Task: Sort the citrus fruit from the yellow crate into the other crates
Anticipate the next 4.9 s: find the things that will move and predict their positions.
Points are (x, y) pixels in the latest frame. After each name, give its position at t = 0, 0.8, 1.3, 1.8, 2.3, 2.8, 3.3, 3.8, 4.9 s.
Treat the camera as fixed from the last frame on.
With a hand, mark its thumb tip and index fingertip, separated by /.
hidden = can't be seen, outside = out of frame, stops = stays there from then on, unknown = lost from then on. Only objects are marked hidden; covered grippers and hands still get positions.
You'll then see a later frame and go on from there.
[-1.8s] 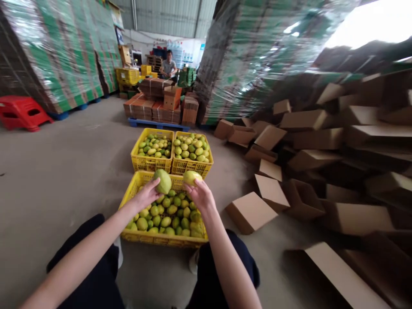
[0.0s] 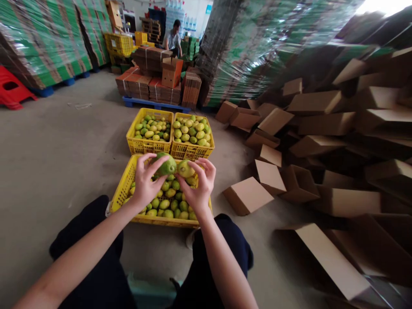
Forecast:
large green citrus fruit: (165, 165) (166, 175) (167, 179) (188, 168) (196, 167) (189, 170) (192, 173) (185, 180) (191, 167)
small yellow citrus fruit: (186, 168) (197, 173) (178, 172) (162, 171) (168, 168) (172, 167) (171, 171) (162, 176) (161, 162)
left hand: (166, 171)/(167, 158) (165, 158)/(172, 164) (170, 163)/(179, 167) (162, 166)/(164, 163) (173, 174)/(168, 159) (169, 172)/(172, 159) (169, 173)/(167, 167) (161, 164)/(166, 166) (154, 157)/(173, 159)
right hand: (182, 174)/(186, 164) (206, 159)/(196, 160) (154, 191)/(166, 167) (179, 169)/(190, 158) (202, 163)/(196, 159) (183, 174)/(187, 160) (195, 170)/(196, 166) (190, 166)/(182, 169) (200, 160)/(187, 161)

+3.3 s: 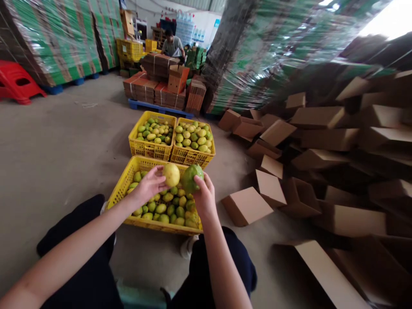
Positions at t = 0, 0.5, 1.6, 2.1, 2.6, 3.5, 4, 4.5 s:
large green citrus fruit: (192, 179) (183, 185) (191, 172) (186, 170) (193, 167) (184, 180) (186, 176) (184, 173)
small yellow citrus fruit: (171, 175) (161, 179) (161, 165) (170, 165) (171, 162) (160, 167) (167, 167) (166, 170)
left hand: (168, 177)/(167, 170) (161, 167)/(166, 169) (154, 160)/(173, 163) (174, 175)/(165, 155) (170, 174)/(165, 154) (155, 159)/(166, 165) (163, 158)/(170, 166) (164, 162)/(170, 163)
right hand: (195, 176)/(196, 172) (189, 172)/(181, 174) (201, 166)/(187, 166) (178, 177)/(193, 162) (186, 181)/(206, 166) (189, 166)/(185, 171) (193, 169)/(184, 171) (177, 176)/(188, 163)

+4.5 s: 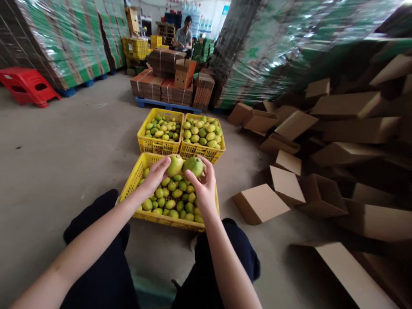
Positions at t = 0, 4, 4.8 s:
large green citrus fruit: (192, 167) (224, 143) (222, 143)
left hand: (171, 156)/(178, 158) (148, 167)/(150, 161) (146, 169)/(148, 164)
right hand: (185, 170)/(196, 157) (222, 143)/(222, 143) (201, 189)/(200, 189)

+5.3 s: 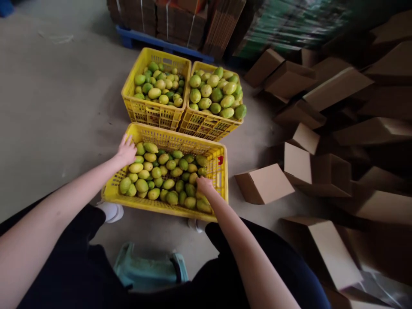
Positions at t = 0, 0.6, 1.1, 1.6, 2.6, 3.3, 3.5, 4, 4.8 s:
large yellow-green citrus fruit: (151, 148) (151, 148) (151, 148) (151, 148) (153, 148) (176, 184) (172, 178) (163, 179) (165, 169)
mottled yellow-green citrus fruit: hidden (205, 177) hidden hidden (204, 193) (225, 181) (229, 183) (225, 199) (209, 184)
left hand: (134, 157)/(136, 153) (137, 167)/(137, 167) (155, 153)/(156, 144) unknown
right hand: (193, 186)/(195, 182) (200, 185)/(196, 170) (185, 240)/(177, 230) (190, 231)/(187, 229) (213, 205)/(198, 192) (209, 194)/(233, 145) (208, 197)/(219, 155) (205, 203)/(216, 209) (222, 157)/(198, 158)

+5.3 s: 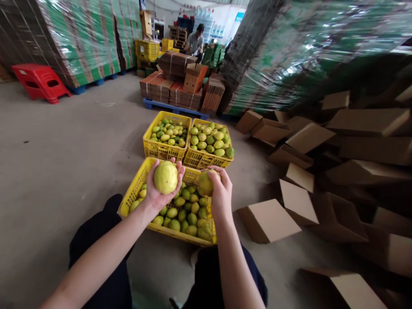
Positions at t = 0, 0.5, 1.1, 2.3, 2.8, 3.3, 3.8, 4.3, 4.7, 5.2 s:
large yellow-green citrus fruit: (166, 177) (178, 180) (169, 192) (179, 189) (186, 182) (192, 180) (190, 181) (191, 177) (194, 186) (195, 185)
mottled yellow-green citrus fruit: (207, 183) hidden hidden (160, 175) (169, 171) (168, 171) (162, 171) (170, 171) (175, 178) (172, 177)
left hand: (162, 156)/(174, 155) (172, 165)/(186, 164) (169, 168)/(179, 168) (156, 162)/(164, 164) (167, 160)/(175, 164) (164, 159)/(174, 162) (160, 163)/(170, 164) (166, 162)/(177, 166) (180, 174)/(176, 173) (179, 188)/(170, 171)
right hand: (208, 170)/(207, 170) (166, 185)/(184, 169) (158, 206)/(164, 181) (176, 178)/(181, 177) (194, 168)/(186, 171) (208, 166)/(190, 170) (205, 166)/(190, 171) (198, 168)/(182, 171) (199, 176)/(197, 177) (193, 189)/(199, 175)

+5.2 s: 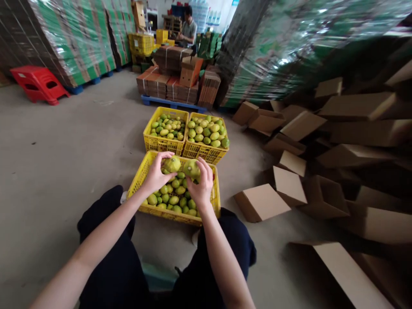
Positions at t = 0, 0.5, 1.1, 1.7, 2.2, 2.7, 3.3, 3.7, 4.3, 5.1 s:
mottled yellow-green citrus fruit: (173, 164) (172, 163) (176, 170) (171, 166) (164, 164) (165, 166) (163, 163) (168, 161) (164, 159) (169, 163)
left hand: (178, 172)/(171, 159) (178, 175)/(169, 155) (181, 168)/(180, 160) (169, 156)/(175, 159) (160, 155)/(164, 156) (161, 158)/(166, 154) (159, 153)/(170, 154) (162, 155)/(171, 151) (156, 157)/(176, 160) (165, 159)/(173, 155)
right hand: (191, 173)/(194, 160) (184, 171)/(201, 156) (196, 171)/(194, 164) (198, 165)/(194, 166) (193, 165)/(188, 166) (197, 162)/(189, 164) (196, 161)/(188, 164) stops

